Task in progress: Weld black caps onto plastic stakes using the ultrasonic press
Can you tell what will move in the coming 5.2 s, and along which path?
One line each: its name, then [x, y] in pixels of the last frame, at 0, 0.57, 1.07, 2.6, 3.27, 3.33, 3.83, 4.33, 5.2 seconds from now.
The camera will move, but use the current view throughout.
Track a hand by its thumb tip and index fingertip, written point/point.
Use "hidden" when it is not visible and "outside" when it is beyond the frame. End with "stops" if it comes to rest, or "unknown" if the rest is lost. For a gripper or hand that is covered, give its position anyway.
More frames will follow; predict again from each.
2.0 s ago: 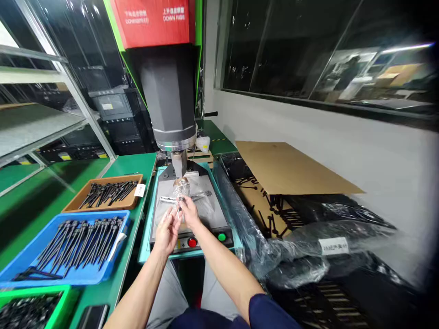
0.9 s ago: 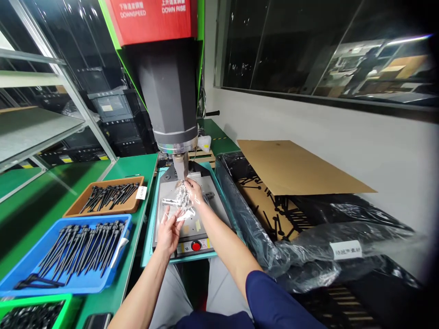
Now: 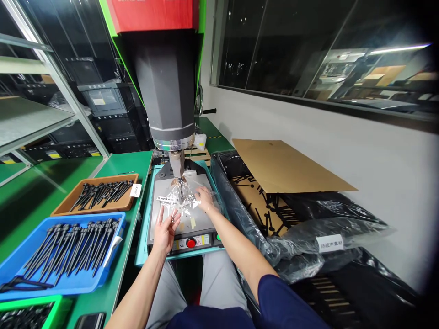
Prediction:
clear plastic film: [182, 198] [183, 195] [183, 195] [183, 195] [183, 195] [183, 195] [183, 195] [181, 199] [168, 197]
left hand: [172, 215]/[162, 206] [175, 218]/[173, 212] [158, 246]/[146, 238] [178, 228]/[175, 223] [174, 233]/[171, 227] [173, 231]/[172, 226] [171, 222]/[173, 219] [176, 218]/[172, 211] [166, 200]/[158, 193]
right hand: [195, 194]/[192, 190] [198, 220]/[192, 217] [221, 237]/[228, 224] [221, 238]/[228, 224] [222, 238]/[228, 224] [222, 238]/[228, 224] [222, 238]/[226, 226] [172, 224]/[171, 216] [179, 187]/[181, 183]

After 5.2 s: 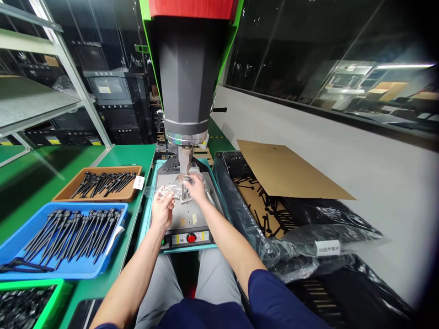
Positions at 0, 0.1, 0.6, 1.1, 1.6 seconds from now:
clear plastic film: [174, 191] [176, 192] [188, 197] stops
black plastic stake: [184, 186] [187, 198] [178, 225] [179, 219] [177, 230]
left hand: [173, 194]/[164, 187] [173, 195]/[163, 188] [176, 202]/[169, 197] [175, 217]/[173, 214] [175, 252]/[178, 249]
right hand: [184, 182]/[186, 178] [186, 193]/[188, 189] [173, 231]/[176, 226] [177, 224]/[178, 221] [172, 227]/[175, 227]

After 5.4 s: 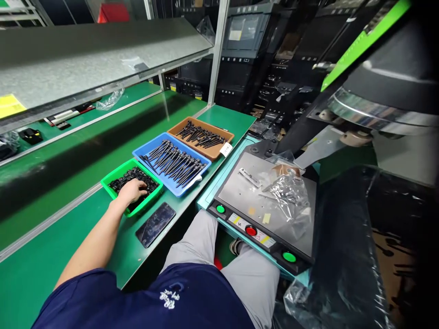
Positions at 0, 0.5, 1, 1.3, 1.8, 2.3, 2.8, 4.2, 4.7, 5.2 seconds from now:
clear plastic film: [289, 195] [289, 195] [289, 195] [289, 195] [289, 195] [289, 195] [289, 195] [283, 179] [282, 181] [286, 183]
black plastic stake: hidden hidden [250, 257] [236, 253] [251, 246] [252, 248] [263, 219] [302, 176] [297, 175] [293, 175]
small black cap: hidden hidden [195, 215] [232, 250] [246, 241] [247, 244] [257, 214] hidden hidden hidden
left hand: [146, 191]/[146, 187] [145, 194]/[146, 193] [195, 216]/[193, 211] [235, 253]/[235, 247] [243, 246]/[247, 238] [245, 249]/[248, 240] [256, 212]/[254, 210] [262, 180]/[261, 175] [258, 181]/[258, 177] [255, 181]/[253, 175]

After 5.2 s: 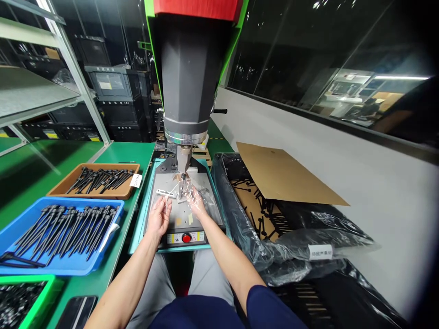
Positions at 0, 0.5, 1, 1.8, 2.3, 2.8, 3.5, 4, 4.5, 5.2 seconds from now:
left hand: [165, 202]/[162, 197] [167, 200]/[162, 194] [170, 202]/[168, 197] [181, 218]/[180, 214] unknown

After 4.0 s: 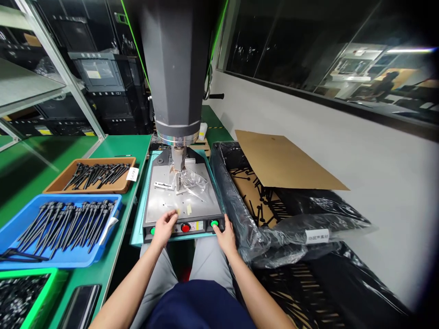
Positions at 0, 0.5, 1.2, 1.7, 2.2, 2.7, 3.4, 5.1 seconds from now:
clear plastic film: [187, 181] [187, 181] [182, 184] [172, 179] [171, 178] [177, 183] [185, 182] [185, 182]
black plastic stake: hidden hidden [180, 176] [178, 176] [181, 188] [188, 224] [178, 218] hidden
left hand: [177, 214]/[176, 210] [170, 195]/[166, 193] [168, 192]/[162, 187] [166, 185]/[155, 176] [165, 183]/[149, 174] [162, 188]/[157, 185] [182, 228]/[179, 224] [16, 314]/[13, 314]
right hand: [216, 224]/[224, 214] [217, 229]/[221, 221] [175, 191]/[178, 181] [179, 168]/[179, 165] [182, 172]/[182, 169] [174, 212]/[176, 217] [177, 223]/[178, 212] unknown

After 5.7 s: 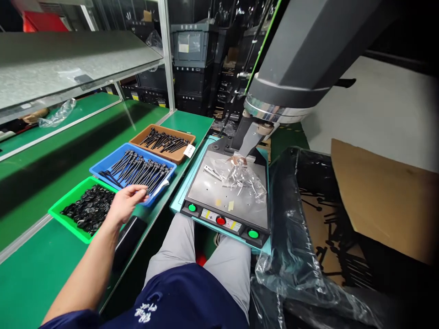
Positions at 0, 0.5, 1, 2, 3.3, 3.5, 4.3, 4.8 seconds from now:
clear plastic film: [241, 176] [241, 176] [241, 176] [241, 176] [238, 172] [237, 170] stops
black plastic stake: hidden [251, 258] [217, 226] [227, 234] [240, 167] [237, 166] stops
small black cap: [147, 190] [212, 208] [217, 222] [228, 217] hidden hidden hidden hidden
left hand: [147, 193]/[146, 188] [208, 213]/[210, 205] [214, 224]/[217, 216] [226, 213]/[226, 208] [228, 176]/[224, 175] stops

